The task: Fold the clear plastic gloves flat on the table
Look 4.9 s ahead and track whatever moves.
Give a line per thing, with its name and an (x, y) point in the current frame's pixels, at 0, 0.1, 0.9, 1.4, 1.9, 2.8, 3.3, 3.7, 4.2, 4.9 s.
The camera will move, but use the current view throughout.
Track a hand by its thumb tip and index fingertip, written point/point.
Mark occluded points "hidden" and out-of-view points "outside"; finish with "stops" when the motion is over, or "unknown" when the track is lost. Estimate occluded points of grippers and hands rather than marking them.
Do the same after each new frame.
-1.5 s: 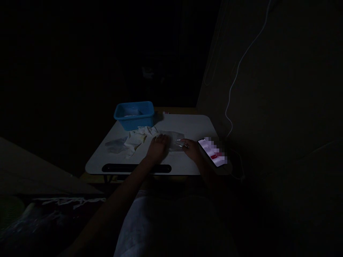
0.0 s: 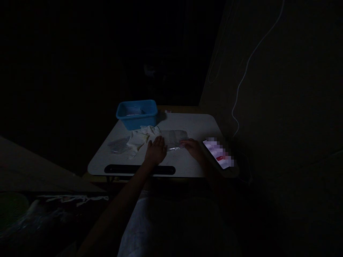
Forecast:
left hand: (166, 146)/(164, 139) (165, 146)/(163, 139) (167, 148)/(166, 138) (169, 149)/(165, 139) (169, 149)/(166, 139) (169, 149)/(165, 139) (169, 149)/(163, 139) (167, 141)/(165, 133) (177, 142)/(175, 135) (171, 141)/(167, 133)
right hand: (183, 144)/(179, 143) (184, 145)/(178, 141) (189, 146)/(185, 139) (176, 153)/(177, 144) (178, 146)/(178, 137) (177, 140)/(178, 133) (176, 139)/(181, 133) (176, 139)/(180, 132) (176, 138)/(180, 132) (180, 136)/(186, 132)

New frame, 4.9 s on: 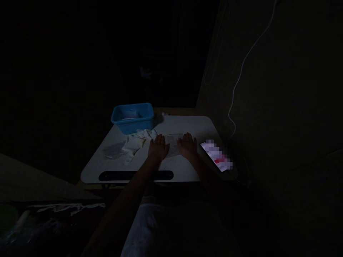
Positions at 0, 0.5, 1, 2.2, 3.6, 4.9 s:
left hand: (168, 144)/(164, 137) (168, 144)/(164, 136) (168, 144)/(163, 137) (168, 144)/(164, 137) (166, 143)/(162, 136) (170, 158)/(173, 154)
right hand: (177, 139)/(184, 135) (169, 148)/(169, 141) (176, 145)/(182, 138) (178, 140)/(183, 135) (177, 144)/(181, 137) (181, 159)/(179, 157)

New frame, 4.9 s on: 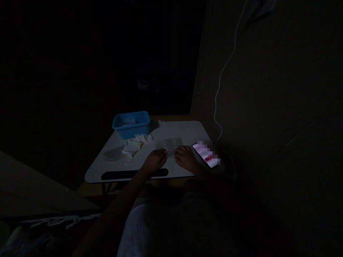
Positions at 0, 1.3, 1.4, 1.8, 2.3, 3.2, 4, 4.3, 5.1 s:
left hand: (166, 158)/(168, 155) (161, 152)/(164, 152) (160, 149)/(160, 150) (152, 139)/(157, 142) (160, 144)/(159, 145) (159, 145)/(159, 148) (158, 143)/(160, 139) (164, 149)/(165, 142) (180, 148)/(177, 143)
right hand: (175, 158)/(174, 157) (173, 147)/(170, 150) (171, 146)/(170, 149) (171, 143)/(172, 143) (174, 144)/(175, 147) (176, 145)/(177, 148) (180, 145)/(175, 139) (172, 152)/(173, 143) (170, 158)/(171, 143)

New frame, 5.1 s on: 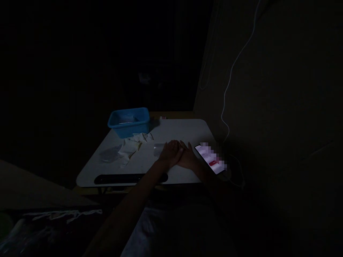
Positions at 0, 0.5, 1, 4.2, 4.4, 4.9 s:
clear plastic glove: (164, 149) (162, 150) (171, 151) (169, 156) (166, 156) (168, 145)
left hand: (182, 150)/(178, 143) (179, 150)/(175, 144) (169, 151)/(164, 145) (163, 150)/(166, 150) (167, 151)/(167, 153) (165, 140)/(165, 143)
right hand: (171, 159)/(171, 143) (173, 158)/(173, 145) (169, 159)/(174, 144) (174, 148)/(176, 147) (170, 146)/(171, 145) (169, 145)/(169, 144)

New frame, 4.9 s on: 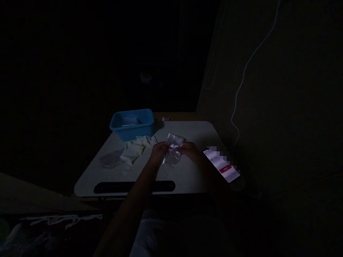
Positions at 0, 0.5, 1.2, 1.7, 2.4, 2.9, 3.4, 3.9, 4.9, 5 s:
left hand: (170, 144)/(170, 147) (171, 146)/(170, 148) (171, 149)/(171, 151) (168, 149)/(171, 149) (172, 153)/(173, 144) (175, 156)/(173, 147) stops
right hand: (175, 149)/(175, 147) (177, 146)/(176, 147) (180, 146)/(180, 149) (183, 145)/(180, 147) (184, 146)/(181, 137) (186, 144)/(181, 139) (171, 157)/(171, 148) (172, 156)/(172, 148) (179, 152)/(179, 142) (175, 154)/(174, 145)

